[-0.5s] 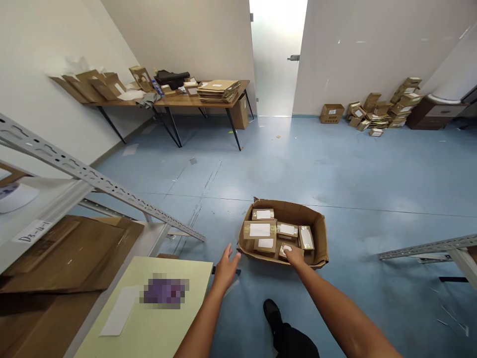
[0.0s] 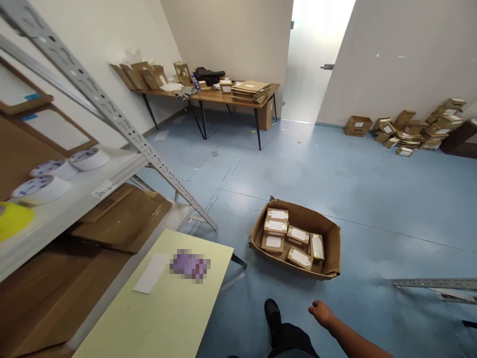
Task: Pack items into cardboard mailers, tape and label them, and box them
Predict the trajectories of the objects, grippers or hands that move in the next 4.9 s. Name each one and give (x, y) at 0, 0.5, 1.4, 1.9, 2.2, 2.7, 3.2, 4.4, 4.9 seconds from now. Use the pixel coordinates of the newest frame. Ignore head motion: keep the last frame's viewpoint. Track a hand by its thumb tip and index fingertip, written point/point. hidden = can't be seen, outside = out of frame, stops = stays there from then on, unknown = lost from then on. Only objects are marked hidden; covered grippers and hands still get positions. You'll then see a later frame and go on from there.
right hand: (308, 309)/(309, 311) (184, 315)/(192, 292) outside/(166, 323) (183, 341)/(183, 313) outside unknown

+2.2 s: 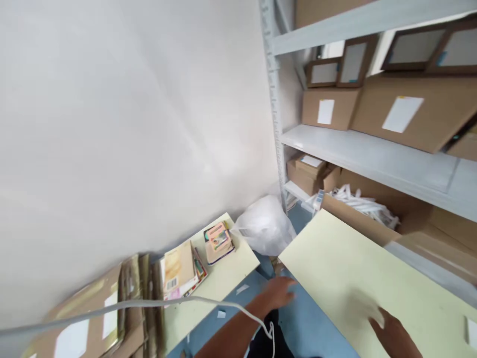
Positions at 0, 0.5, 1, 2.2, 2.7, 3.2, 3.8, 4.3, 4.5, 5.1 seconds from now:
small pink booklet: (218, 237) (221, 238) (221, 247) (363, 291) (358, 285) (361, 289) (342, 275) (359, 275) (338, 265) (323, 219)
right hand: (372, 316)/(374, 306) (253, 254)/(253, 246) (225, 250)/(229, 252) (379, 304)/(374, 301) unknown

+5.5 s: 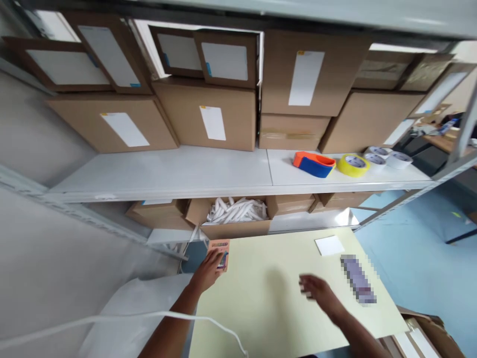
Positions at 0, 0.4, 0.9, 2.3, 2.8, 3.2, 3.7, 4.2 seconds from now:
orange and blue tape dispenser: (314, 164) (312, 162) (332, 255) (334, 281) stops
left hand: (217, 269)/(226, 254) (235, 295)/(244, 276) (245, 326)/(253, 302) unknown
right hand: (303, 278)/(300, 278) (324, 166)/(324, 159) (340, 268)/(339, 264) unknown

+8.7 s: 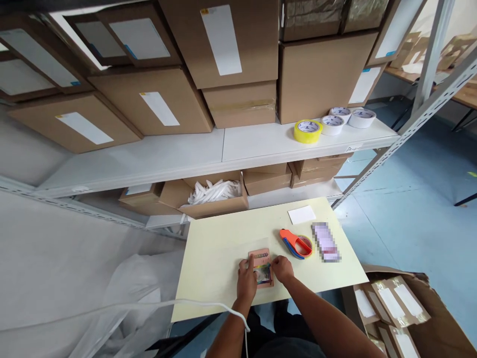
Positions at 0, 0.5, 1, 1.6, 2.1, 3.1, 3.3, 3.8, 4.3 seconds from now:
small pink booklet: (261, 268) (253, 269) (240, 285) (242, 267) (247, 270) (246, 265) (245, 267) (247, 265) (242, 263)
white foam wrap sheet: (250, 266) (247, 268) (240, 281) (240, 267) (247, 269) (246, 263) (246, 265) (248, 264) (243, 262)
right hand: (275, 264)/(272, 264) (260, 267)/(257, 267) (243, 281)/(247, 277) (243, 265)/(251, 262) (243, 261)/(249, 260) (252, 259)/(254, 252) (253, 261)/(254, 256) (254, 259)/(257, 255) (241, 256)/(247, 249)

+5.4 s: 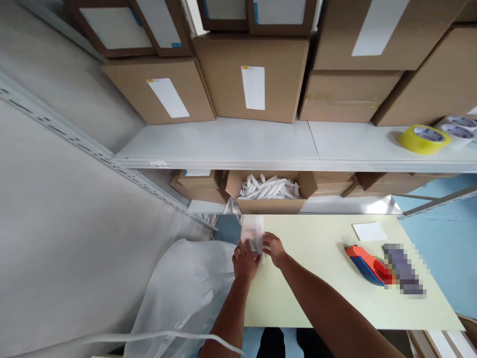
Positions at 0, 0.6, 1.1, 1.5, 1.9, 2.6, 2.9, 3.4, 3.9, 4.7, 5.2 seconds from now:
folding cardboard mailer with white labels: hidden hidden hidden hidden hidden hidden hidden outside (330, 295) (328, 280) (355, 281)
left hand: (257, 255)/(247, 240) (241, 324)/(237, 302) unknown
right hand: (261, 235)/(262, 232) (303, 298)/(298, 293) outside unknown

